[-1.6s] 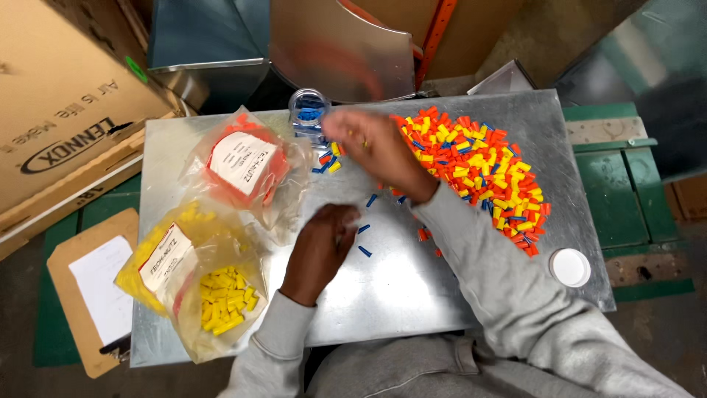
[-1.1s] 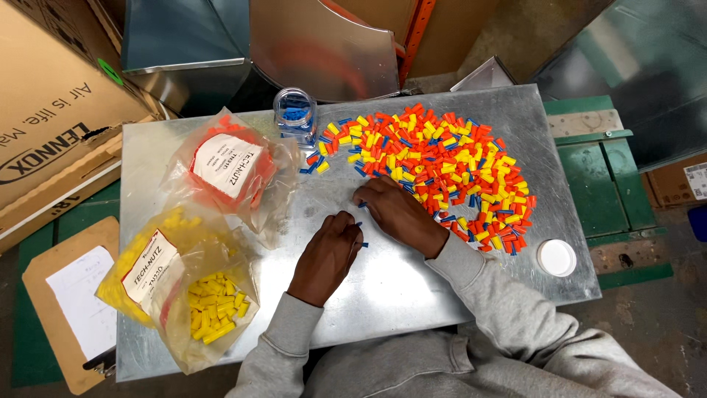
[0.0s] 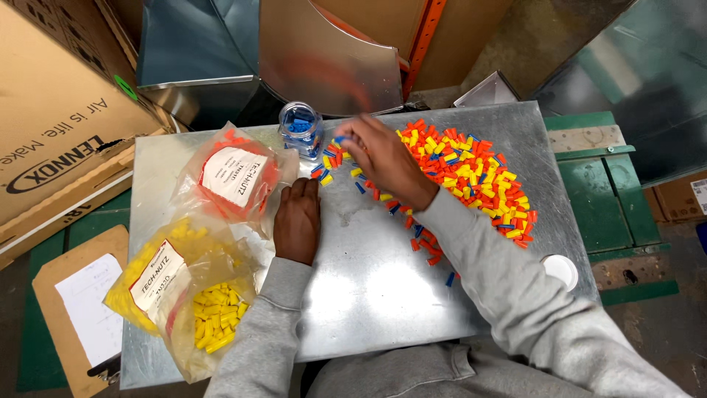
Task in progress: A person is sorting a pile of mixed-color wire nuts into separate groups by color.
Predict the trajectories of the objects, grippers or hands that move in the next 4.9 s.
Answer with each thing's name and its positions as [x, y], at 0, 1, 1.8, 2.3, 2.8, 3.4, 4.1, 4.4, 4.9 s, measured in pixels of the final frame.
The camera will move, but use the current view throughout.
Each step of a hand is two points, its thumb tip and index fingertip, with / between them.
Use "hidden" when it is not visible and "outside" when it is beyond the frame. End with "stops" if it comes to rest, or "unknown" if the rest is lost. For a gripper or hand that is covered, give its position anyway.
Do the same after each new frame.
yellow wire nuts: [356, 171] [356, 171] [356, 171] [356, 171] [356, 171] [356, 171] [356, 171] [356, 171] [359, 207]
blue wire nut: [360, 187] [332, 173] [301, 109] hidden hidden hidden hidden hidden hidden
left hand: [316, 201]/[314, 183] [310, 196]/[311, 194] [311, 210]/[311, 203] [311, 210]/[313, 204] [304, 208]/[305, 202] [319, 162]/[318, 147] [289, 91]/[285, 93] [305, 141]/[302, 150] [348, 219]/[350, 211]
right hand: [344, 145]/[339, 141] [339, 171]/[329, 174] [304, 108]/[306, 108] [330, 215]/[325, 211] [313, 232]/[316, 230] [304, 234]/[304, 218] [325, 147]/[325, 147] [303, 120]/[303, 118] [442, 210]/[437, 200]

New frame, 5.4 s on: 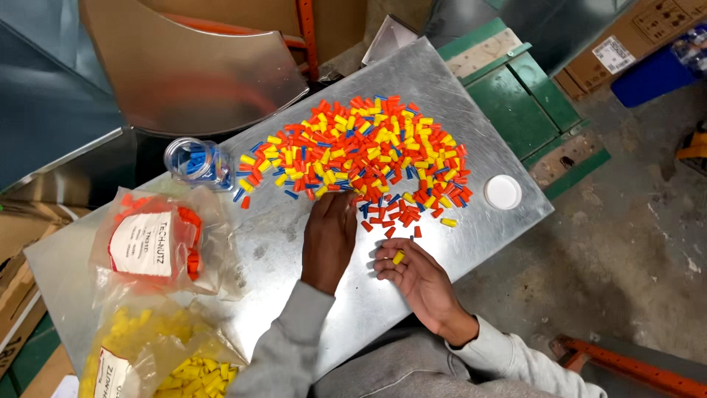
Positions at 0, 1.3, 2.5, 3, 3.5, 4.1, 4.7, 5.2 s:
yellow wire nuts: [398, 258] [404, 242] [404, 236] [370, 256] [250, 378] hidden hidden hidden
left hand: [351, 208]/[356, 195] [370, 198]/[368, 189] [319, 209]/[328, 183] [354, 260]/[357, 247] outside [299, 392]/[315, 394] [320, 283]/[328, 272] [332, 220]/[333, 203]
right hand: [405, 244]/[383, 245] [412, 230]/[385, 231] [408, 220]/[381, 220] [376, 238]/[354, 240] [236, 362]/[222, 380] [247, 349]/[224, 354] [336, 252]/[320, 235] [372, 259]/[366, 249]

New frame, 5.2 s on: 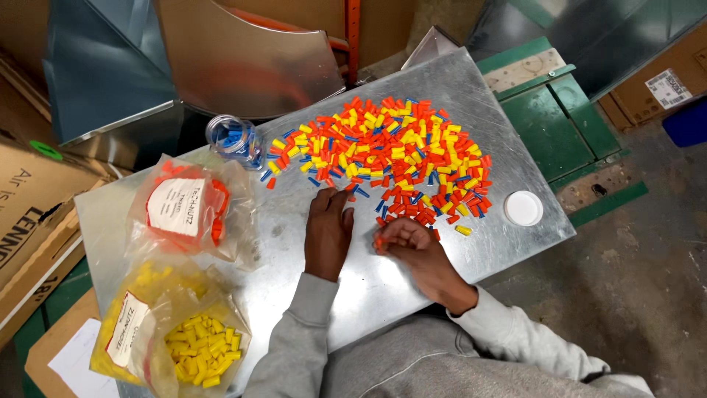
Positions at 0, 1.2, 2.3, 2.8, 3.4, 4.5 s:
handful of orange wire nuts: [380, 243] [439, 247] [405, 219] [348, 203] [325, 208] [339, 200]
left hand: [346, 207]/[349, 191] [437, 213]/[429, 194] [354, 155]/[361, 170] [309, 160]/[328, 180] [283, 176]/[312, 186] [327, 200]/[333, 183]
right hand: [379, 249]/[375, 238] [455, 230]/[441, 234] [420, 203]/[401, 200] [371, 187]/[347, 178] [345, 190]/[325, 185] [339, 172]/[331, 177]

